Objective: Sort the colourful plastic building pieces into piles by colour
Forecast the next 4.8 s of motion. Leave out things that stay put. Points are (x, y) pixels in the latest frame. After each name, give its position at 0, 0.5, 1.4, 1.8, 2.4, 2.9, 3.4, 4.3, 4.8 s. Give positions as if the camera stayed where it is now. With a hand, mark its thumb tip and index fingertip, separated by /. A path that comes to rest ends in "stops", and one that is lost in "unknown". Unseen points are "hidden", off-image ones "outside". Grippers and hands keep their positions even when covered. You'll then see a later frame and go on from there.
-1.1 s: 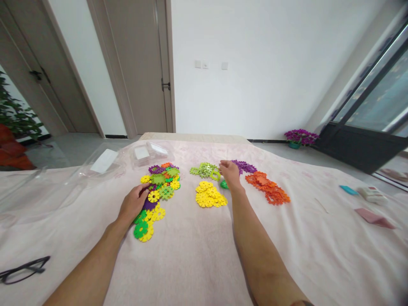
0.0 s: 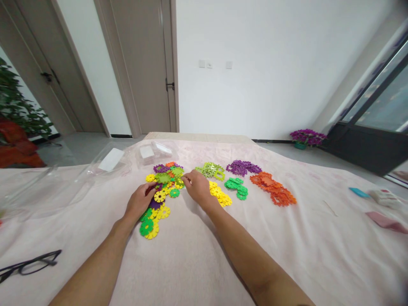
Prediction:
lime green plastic piece: (186, 180) (213, 170) hidden hidden hidden hidden hidden hidden hidden
green flower disc: (174, 193) (174, 193) (173, 193) (189, 180) hidden hidden hidden hidden hidden
right hand: (183, 178)/(183, 181) (215, 167)/(214, 163) (176, 196)/(175, 196) (192, 177)/(187, 176) (239, 173)/(236, 173) (181, 192)/(181, 188) (172, 197)/(175, 194) (215, 180)/(214, 186) (195, 192)/(192, 195)

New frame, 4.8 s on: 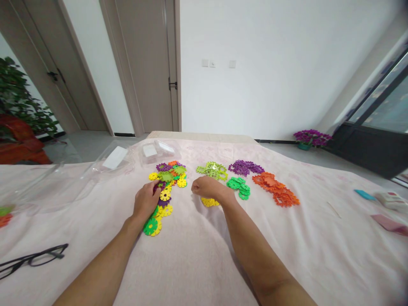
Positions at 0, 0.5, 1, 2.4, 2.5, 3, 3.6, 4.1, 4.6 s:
purple square piece: (163, 202) (163, 202) (171, 199) (239, 164) stops
bunch of green flower discs: hidden (172, 206) (172, 206) (172, 206) (172, 206) (171, 205) (170, 202) (171, 202) (195, 182)
left hand: (160, 187)/(160, 181) (150, 231)/(155, 194) (176, 206)/(163, 183) (160, 187)/(161, 183) stops
right hand: (197, 191)/(195, 193) (183, 203)/(178, 195) (176, 200)/(169, 195) unknown

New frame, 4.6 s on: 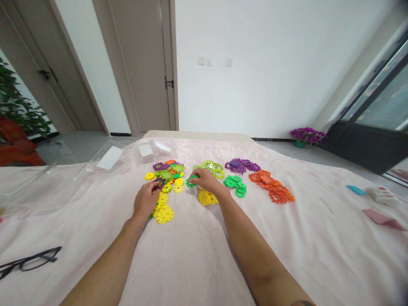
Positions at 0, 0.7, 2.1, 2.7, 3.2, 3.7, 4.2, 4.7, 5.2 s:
yellow flower disc: (164, 215) (164, 215) (190, 193) hidden hidden hidden hidden hidden hidden
yellow flower disc: (178, 188) (178, 188) (178, 188) (178, 188) (176, 189) (176, 183) (189, 184) hidden hidden
right hand: (190, 181)/(191, 181) (213, 174)/(212, 172) (192, 198)/(191, 192) (185, 186)/(185, 179) (175, 195)/(178, 191) (181, 191)/(177, 191) (193, 178)/(189, 179) (196, 187)/(195, 186) (157, 212)/(169, 203)

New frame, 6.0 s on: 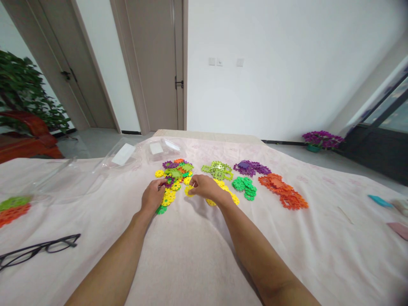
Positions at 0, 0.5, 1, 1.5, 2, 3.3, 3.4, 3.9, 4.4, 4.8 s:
yellow flower disc: (169, 196) (169, 196) (169, 196) (166, 198) (177, 187) hidden hidden hidden hidden hidden
lime green square piece: hidden hidden hidden hidden hidden hidden hidden (173, 200) (180, 206) (180, 206)
pile of mixed-colour pieces: (175, 178) (175, 178) (175, 178) (175, 178) (175, 178) (176, 177) (176, 179) (175, 189) stops
right hand: (190, 195)/(191, 187) (219, 177)/(218, 178) (175, 200)/(179, 193) (166, 206)/(168, 205) (181, 186)/(177, 186) (190, 184)/(193, 170) (191, 183)/(196, 169) (190, 191)/(187, 181) (200, 194)/(196, 189) (188, 198)/(185, 186)

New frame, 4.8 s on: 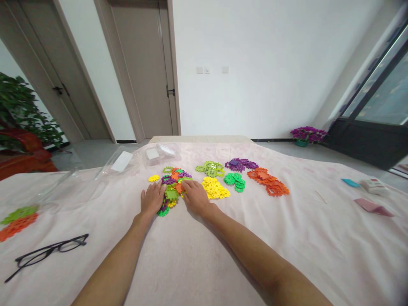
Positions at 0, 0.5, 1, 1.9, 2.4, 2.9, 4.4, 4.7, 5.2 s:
right hand: (184, 194)/(180, 184) (184, 199)/(177, 192) (234, 174)/(229, 168) (254, 171)/(251, 166) (232, 167)/(233, 160) unknown

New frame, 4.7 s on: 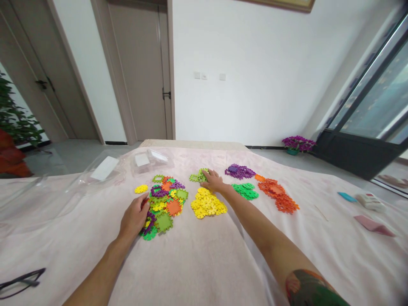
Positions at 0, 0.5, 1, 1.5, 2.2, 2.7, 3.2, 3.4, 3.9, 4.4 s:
orange square piece: (173, 207) (173, 207) (173, 207) (173, 207) (180, 202) (205, 183) hidden hidden hidden hidden
lime green square piece: (164, 222) (164, 222) (164, 222) (164, 222) (164, 222) (164, 222) (164, 222) (164, 222) (179, 212) (181, 206)
pile of lime green pieces: (201, 176) (208, 172) stops
pile of yellow flower discs: (208, 204) (208, 204) (208, 197) (220, 201) stops
right hand: (201, 184)/(202, 171) (197, 181)/(199, 172) (199, 204)/(199, 198) (191, 197)/(191, 193) (185, 199)/(184, 194) (210, 183)/(209, 180) unknown

